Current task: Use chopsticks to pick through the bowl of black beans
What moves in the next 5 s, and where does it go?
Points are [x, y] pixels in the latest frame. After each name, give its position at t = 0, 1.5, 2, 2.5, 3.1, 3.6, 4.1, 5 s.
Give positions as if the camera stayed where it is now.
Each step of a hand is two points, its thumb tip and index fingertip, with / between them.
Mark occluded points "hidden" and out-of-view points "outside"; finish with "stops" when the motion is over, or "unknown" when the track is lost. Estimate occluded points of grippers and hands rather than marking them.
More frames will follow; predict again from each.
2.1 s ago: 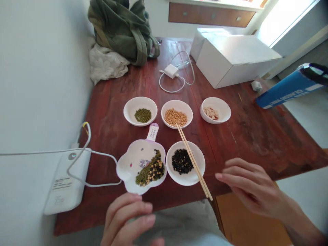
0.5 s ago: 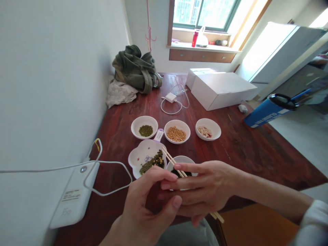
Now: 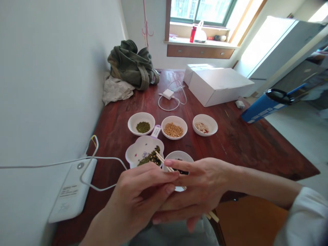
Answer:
pair of wooden chopsticks: [183, 186] [197, 146] [197, 150] [201, 154] stops
right hand: [188, 242]/[157, 228] [200, 204]/[178, 194] [180, 151]/[180, 149] [184, 155]/[185, 158] [186, 156]/[186, 159] [187, 157]/[180, 156] [188, 157]/[183, 159] [188, 157]/[186, 160]

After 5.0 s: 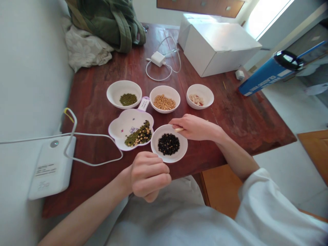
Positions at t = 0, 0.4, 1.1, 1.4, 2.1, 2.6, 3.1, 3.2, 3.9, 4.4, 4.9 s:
pair of wooden chopsticks: [190, 126] [189, 126] [190, 121] [193, 114] [195, 110] [209, 103] [209, 104] [210, 103] [207, 104] stops
white bowl of black beans: [169, 143] [169, 143] [169, 137] [170, 127] [171, 126] [179, 140] [180, 140] [180, 140] stops
left hand: [164, 195]/[166, 185] [164, 178]/[168, 183] [181, 189]/[185, 194] [185, 162]/[194, 148] [172, 140]/[167, 123] [170, 143]/[172, 125] [168, 141]/[174, 126] stops
right hand: [177, 130]/[175, 132] [176, 130]/[175, 133] [177, 122]/[172, 124] [182, 113]/[175, 116] [182, 114]/[178, 114] [208, 90]/[191, 105] [214, 88]/[194, 106] [214, 88]/[194, 106] [209, 89]/[191, 108] [207, 90]/[191, 109] [207, 91]/[188, 106]

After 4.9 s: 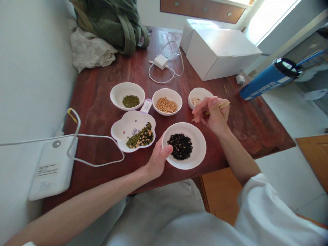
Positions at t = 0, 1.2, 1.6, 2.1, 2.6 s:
right hand: [211, 96]/[191, 110] [212, 97]/[194, 115] stops

